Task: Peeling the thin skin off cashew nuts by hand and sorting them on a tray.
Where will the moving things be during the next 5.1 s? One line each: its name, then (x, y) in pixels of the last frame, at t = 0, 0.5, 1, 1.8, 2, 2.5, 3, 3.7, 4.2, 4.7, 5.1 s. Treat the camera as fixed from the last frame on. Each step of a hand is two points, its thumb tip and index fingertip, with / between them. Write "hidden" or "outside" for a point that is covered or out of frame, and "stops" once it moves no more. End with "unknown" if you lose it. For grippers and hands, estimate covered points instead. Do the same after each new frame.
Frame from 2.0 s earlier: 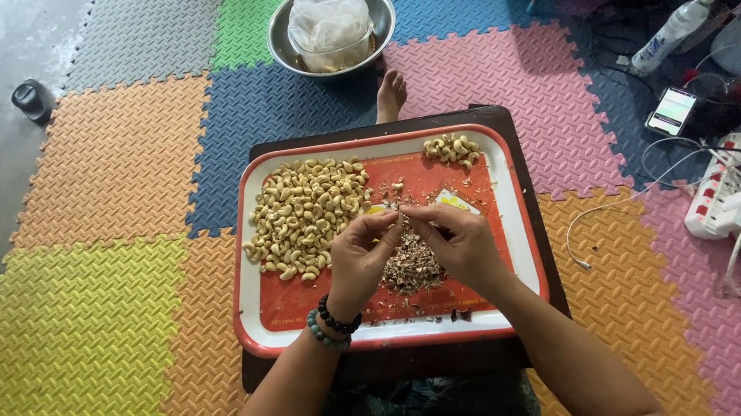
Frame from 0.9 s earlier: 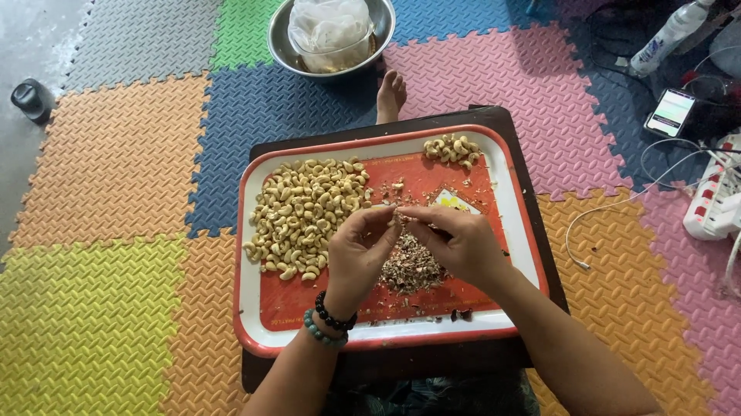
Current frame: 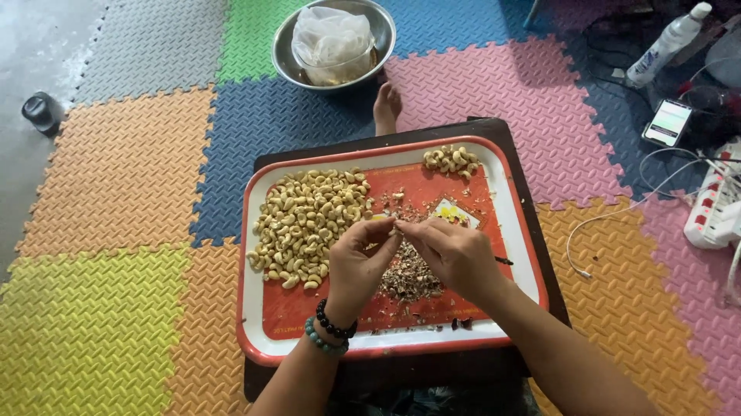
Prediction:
small black-handled peeling knife: (454, 246) (444, 242) (442, 245) (441, 241) (443, 244) (439, 245) (440, 244) (533, 200) (452, 229) (443, 230) (432, 239)
cashew nut: hidden hidden hidden hidden hidden hidden hidden hidden (414, 227) (388, 221) (392, 223)
left hand: (402, 237)/(394, 219) (400, 235)/(395, 214) (403, 243)/(394, 224) (401, 238)/(396, 219) (397, 239)/(395, 223) (396, 236)/(390, 216) (400, 235)/(389, 212) (378, 221)/(379, 209) (405, 238)/(405, 221) (384, 226)/(386, 210) (390, 230)/(391, 214)
right hand: (409, 231)/(399, 226) (411, 234)/(401, 218) (411, 232)/(402, 225) (410, 231)/(400, 218) (408, 233)/(399, 223) (405, 237)/(398, 221) (407, 235)/(396, 220) (472, 182)/(464, 152) (413, 237)/(412, 201) (419, 217)/(410, 191) (405, 229)/(391, 211)

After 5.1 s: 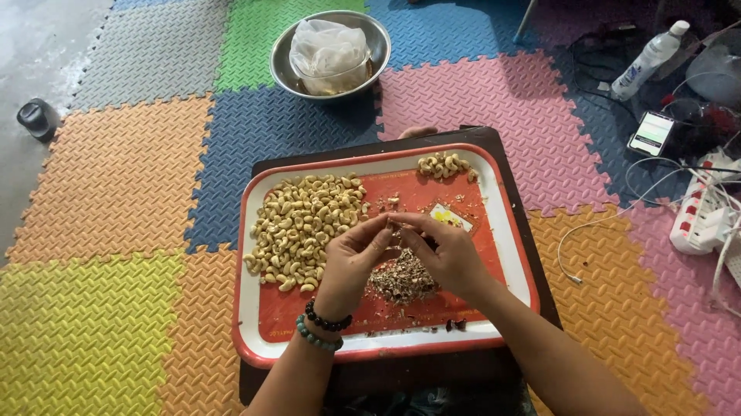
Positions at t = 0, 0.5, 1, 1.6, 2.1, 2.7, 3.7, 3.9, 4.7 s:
left hand: (389, 231)/(390, 216) (397, 239)/(390, 218) (398, 237)/(391, 224) (400, 236)/(393, 222) (405, 237)/(395, 221) (399, 233)/(393, 216) (383, 225)/(389, 216) (387, 227)/(391, 218) (388, 228)/(396, 220)
right hand: (404, 230)/(390, 213) (405, 238)/(395, 217) (401, 234)/(392, 227) (404, 234)/(395, 218) (408, 227)/(400, 212) (410, 230)/(399, 212) (407, 235)/(397, 223) (409, 235)/(400, 225) (408, 238)/(398, 217)

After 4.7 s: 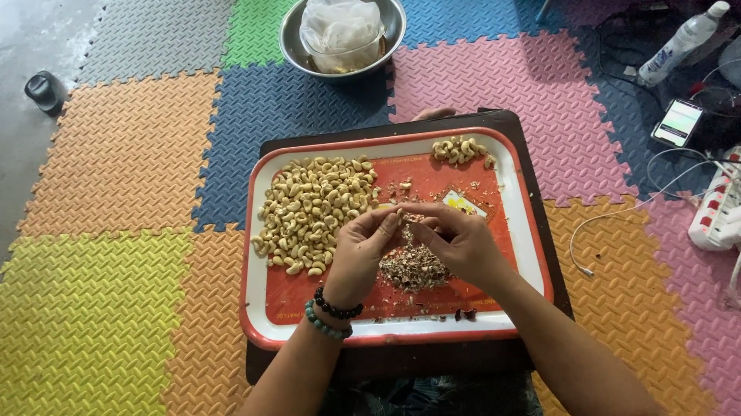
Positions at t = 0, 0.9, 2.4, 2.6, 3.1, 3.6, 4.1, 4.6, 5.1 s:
small black-handled peeling knife: (442, 231) (448, 231) (447, 225) (447, 229) (502, 204) (543, 186) (448, 214) (446, 231) (445, 233)
cashew nut: (399, 213) (400, 210) (402, 208) (402, 212) (385, 205) hidden hidden hidden hidden
cashew nut: hidden hidden hidden hidden hidden (489, 154) (413, 216) (401, 215) (403, 217)
left hand: (396, 216)/(403, 208) (396, 216)/(403, 210) (399, 216)/(397, 206) (404, 215)/(397, 207) (387, 210)/(384, 208) (394, 221)/(399, 209) (406, 222)/(409, 206) (393, 214)/(402, 207) (403, 223)/(403, 207)
right hand: (415, 227)/(406, 205) (420, 222)/(410, 199) (419, 220)/(410, 196) (417, 222)/(408, 199) (458, 188)/(447, 172) (496, 167)/(486, 136) (411, 225)/(420, 174) (417, 223)/(404, 202) (416, 227)/(404, 206)

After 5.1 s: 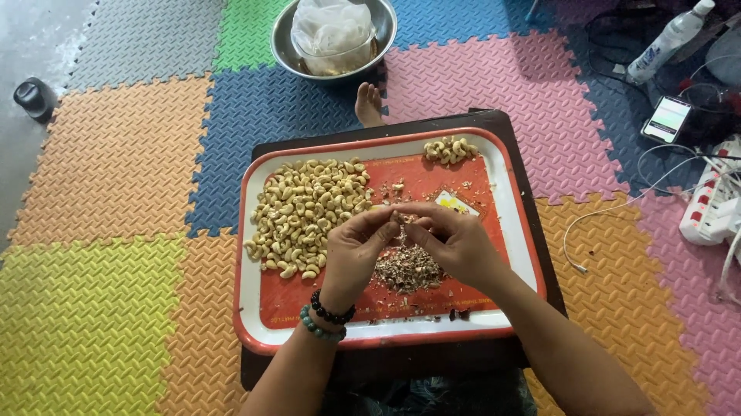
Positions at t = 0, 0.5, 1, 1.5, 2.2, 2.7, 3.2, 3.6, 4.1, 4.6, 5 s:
small black-handled peeling knife: (438, 232) (443, 230) (445, 237) (442, 233) (463, 233) (443, 236) (440, 234) (444, 230) (445, 230) (441, 236) (501, 153)
left hand: (396, 223)/(396, 207) (395, 222)/(399, 213) (397, 224)/(401, 219) (397, 221)/(400, 213) (397, 222)/(401, 214) (397, 222)/(403, 215) (393, 216)/(398, 207) (398, 221)/(400, 207) (404, 229)/(403, 210) (402, 227)/(399, 211) (379, 210)/(372, 186)
right hand: (409, 227)/(397, 206) (414, 220)/(400, 204) (410, 222)/(398, 214) (411, 227)/(400, 209) (416, 218)/(400, 209) (413, 220)/(398, 209) (411, 225)/(398, 210) (414, 222)/(401, 205) (410, 230)/(400, 208) (410, 227)/(399, 210) (478, 157)/(480, 123)

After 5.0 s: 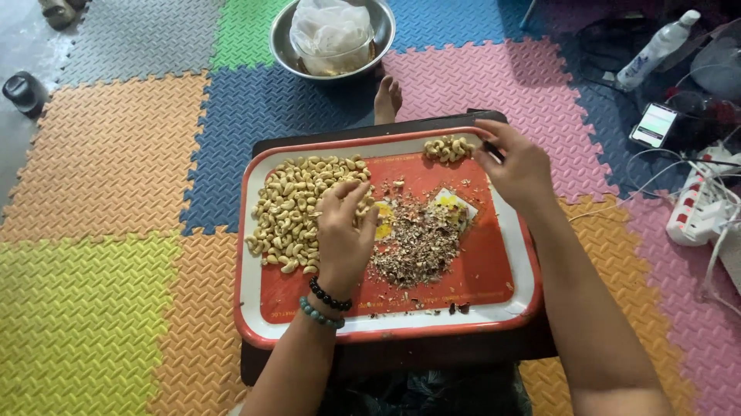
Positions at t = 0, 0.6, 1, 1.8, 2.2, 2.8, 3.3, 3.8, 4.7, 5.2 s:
small black-handled peeling knife: (494, 151) (436, 209) (446, 212) (448, 231) (450, 232) (454, 232) (452, 230) (448, 233) (449, 238) (448, 230)
cashew nut: hidden (395, 212) (410, 213) (404, 209) (410, 215) (411, 214) (409, 212) (406, 211) (399, 212) (401, 209)
left hand: (378, 206)/(371, 183) (383, 215)/(395, 205) (398, 221)/(403, 204) (407, 222)/(400, 198) (409, 226)/(405, 204) (410, 224)/(407, 200) (411, 222)/(406, 202) (404, 219)/(401, 205) (395, 216)/(397, 204) (395, 213)/(397, 198)
right hand: (473, 155)/(475, 123) (401, 215)/(390, 174) (415, 220)/(417, 178) (422, 221)/(410, 201) (424, 217)/(414, 206) (425, 213)/(415, 204) (425, 215)/(417, 202) (420, 221)/(408, 202) (417, 226)/(406, 218) (419, 224)/(412, 200)

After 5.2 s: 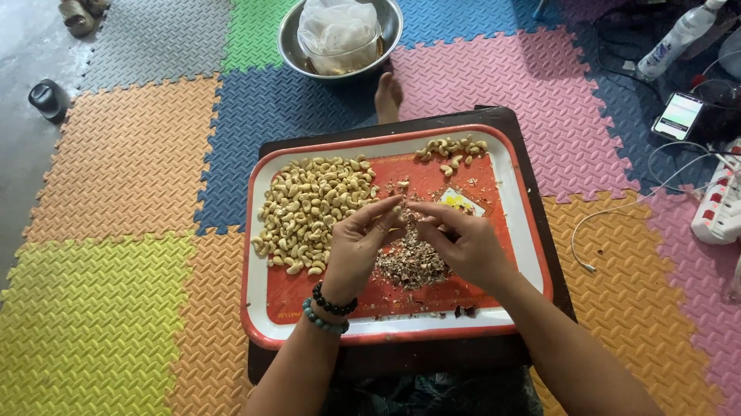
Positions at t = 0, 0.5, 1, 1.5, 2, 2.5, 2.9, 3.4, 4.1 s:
small black-handled peeling knife: (448, 232) (447, 237) (448, 236) (444, 237) (463, 236) (465, 236) (453, 229) (448, 235) (455, 228)
cashew nut: (399, 210) (403, 218) (403, 214) (407, 218) (407, 224) (407, 223) (404, 211) (402, 210) (405, 217)
left hand: (394, 214)/(397, 198) (406, 230)/(402, 204) (406, 227)/(402, 202) (409, 230)/(405, 209) (408, 230)/(405, 209) (409, 230)/(406, 209) (398, 218)/(407, 206) (401, 220)/(399, 203) (399, 219)/(407, 214)

